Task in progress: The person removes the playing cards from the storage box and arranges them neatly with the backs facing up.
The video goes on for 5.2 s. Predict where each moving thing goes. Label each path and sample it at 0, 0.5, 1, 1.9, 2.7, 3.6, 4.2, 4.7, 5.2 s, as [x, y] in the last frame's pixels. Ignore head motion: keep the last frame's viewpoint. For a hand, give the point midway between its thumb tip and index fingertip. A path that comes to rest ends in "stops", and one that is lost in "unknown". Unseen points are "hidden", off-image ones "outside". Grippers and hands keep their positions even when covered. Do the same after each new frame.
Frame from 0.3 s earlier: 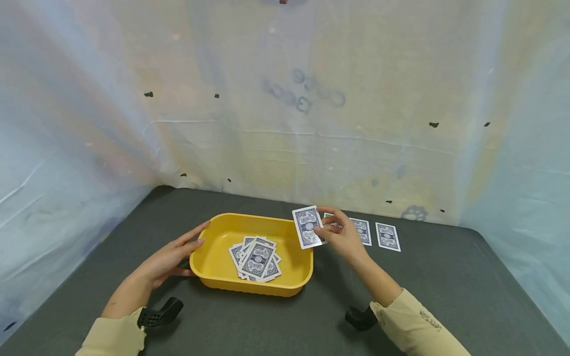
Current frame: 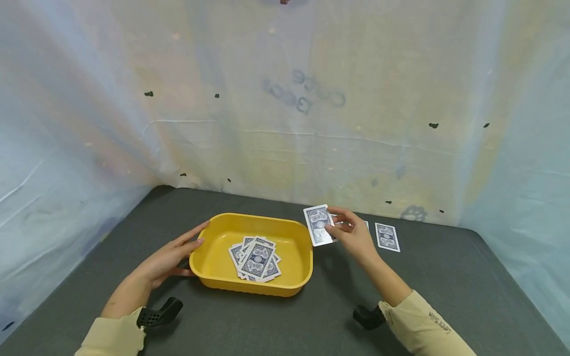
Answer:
blue-backed playing card: [320, 224] [338, 227] [353, 228] [377, 231] [400, 233] [412, 238] [416, 239] stops
right hand: [323, 219] [342, 222] [355, 225] [380, 229] [405, 234] [418, 238] [423, 239] [420, 242] [420, 244]

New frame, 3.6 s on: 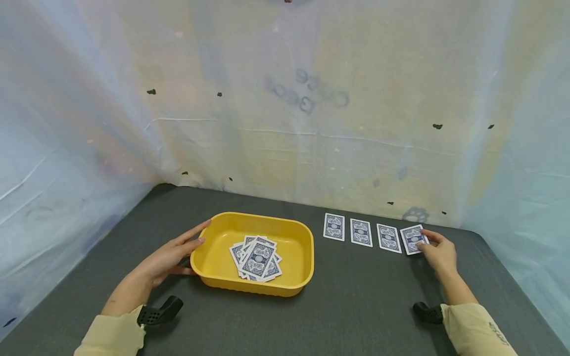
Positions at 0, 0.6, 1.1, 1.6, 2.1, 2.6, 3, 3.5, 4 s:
right hand: [420, 240] [425, 241] [421, 244] [421, 245] [402, 235] [374, 227] [354, 224] [322, 220] [297, 222]

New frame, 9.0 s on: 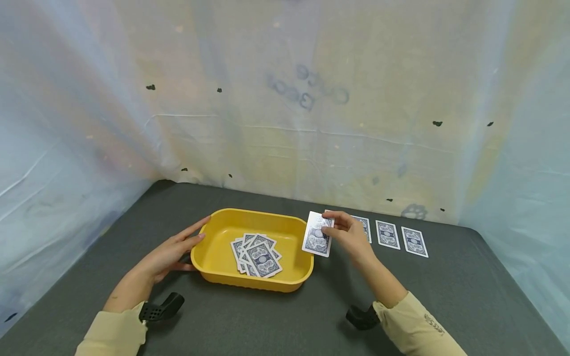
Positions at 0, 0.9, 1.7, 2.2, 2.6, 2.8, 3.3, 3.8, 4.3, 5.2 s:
blue-backed playing card: [318, 234] [333, 249] [332, 257] stops
right hand: [320, 223] [333, 238] [331, 248] [331, 250] [331, 252] [331, 250] [318, 229] [298, 225] [276, 227] [254, 246]

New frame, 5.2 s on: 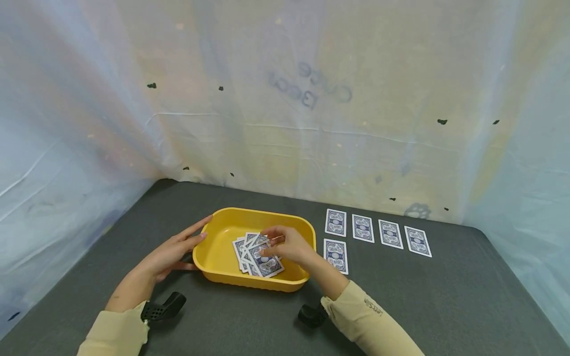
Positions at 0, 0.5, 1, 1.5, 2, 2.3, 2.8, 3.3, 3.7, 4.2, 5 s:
blue-backed playing card: [266, 260] [266, 259] [265, 260] [265, 258] [267, 248] [272, 241] [285, 239] [307, 241] [318, 244] [342, 246] [365, 259]
right hand: [256, 245] [258, 256] [261, 260] [260, 252] [267, 235] [274, 229] [288, 227] [311, 230] [322, 233] [347, 235] [369, 249]

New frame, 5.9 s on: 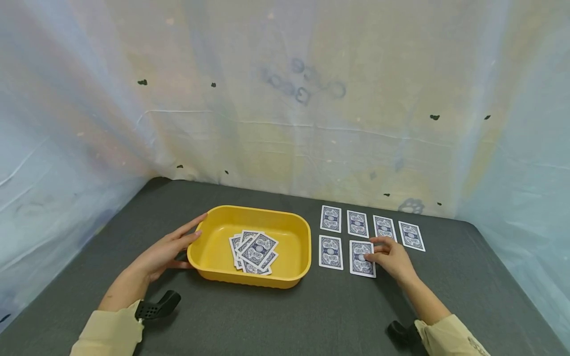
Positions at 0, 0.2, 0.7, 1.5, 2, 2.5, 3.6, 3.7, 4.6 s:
right hand: [365, 250] [364, 253] [364, 252] [363, 247] [342, 232] [320, 222] [271, 226] [269, 228] [259, 249]

